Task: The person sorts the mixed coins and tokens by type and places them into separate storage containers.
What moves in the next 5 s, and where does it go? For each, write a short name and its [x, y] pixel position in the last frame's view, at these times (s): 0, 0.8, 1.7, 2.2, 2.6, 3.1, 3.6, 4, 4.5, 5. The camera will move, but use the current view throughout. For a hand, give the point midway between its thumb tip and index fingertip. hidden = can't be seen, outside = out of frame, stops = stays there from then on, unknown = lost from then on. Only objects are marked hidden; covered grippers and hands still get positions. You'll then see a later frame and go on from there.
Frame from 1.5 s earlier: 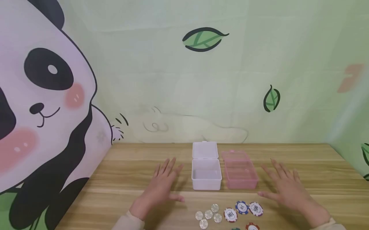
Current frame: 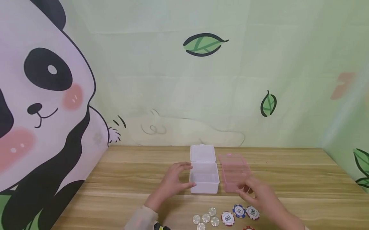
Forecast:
silver coin: [212, 211] [212, 211] [212, 211] [212, 211] [211, 211] [211, 211] [208, 201] [207, 186] [201, 177] [197, 178]
right hand: [230, 184] [211, 198] [207, 204] [207, 205] [207, 204] [206, 203] [204, 194] [204, 181] [199, 172] [194, 172]

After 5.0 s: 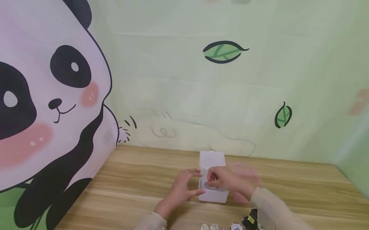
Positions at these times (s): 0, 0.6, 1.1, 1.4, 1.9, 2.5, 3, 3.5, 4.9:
right hand: [204, 178] [203, 181] [203, 182] [204, 182] [206, 179] [213, 177] [218, 183] [218, 198] [219, 223]

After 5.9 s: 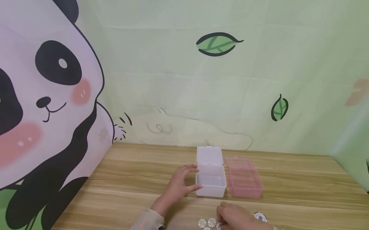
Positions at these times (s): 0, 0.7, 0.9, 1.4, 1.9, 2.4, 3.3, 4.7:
silver coin: [220, 226] [219, 226] [219, 225] [219, 213] [216, 200] [215, 188] [211, 178] hidden
right hand: [216, 218] [214, 217] [214, 217] [214, 205] [212, 193] [210, 182] [208, 172] [204, 177]

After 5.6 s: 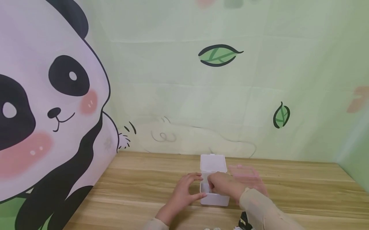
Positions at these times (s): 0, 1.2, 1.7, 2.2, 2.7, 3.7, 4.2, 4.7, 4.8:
right hand: [209, 184] [210, 181] [214, 184] [216, 187] [217, 198] [214, 215] [213, 220] stops

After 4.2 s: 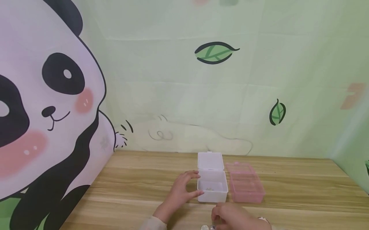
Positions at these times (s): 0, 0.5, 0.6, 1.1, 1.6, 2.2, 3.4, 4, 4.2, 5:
silver coin: [213, 227] [213, 227] [213, 227] [212, 228] [212, 227] [213, 227] [214, 213] [214, 202] [214, 199] [210, 186]
right hand: [210, 217] [209, 219] [209, 219] [209, 220] [209, 219] [209, 218] [210, 204] [210, 194] [210, 191] [207, 180]

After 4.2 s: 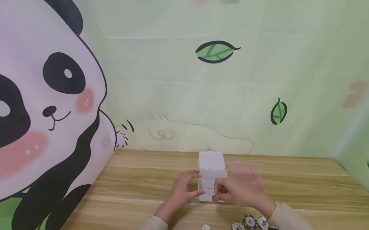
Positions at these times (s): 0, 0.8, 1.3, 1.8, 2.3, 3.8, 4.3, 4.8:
silver coin: [215, 199] [211, 185] [209, 184] [208, 187] hidden hidden hidden hidden
right hand: [211, 190] [208, 179] [206, 177] [204, 180] [205, 181] [206, 178] [207, 177] [207, 181]

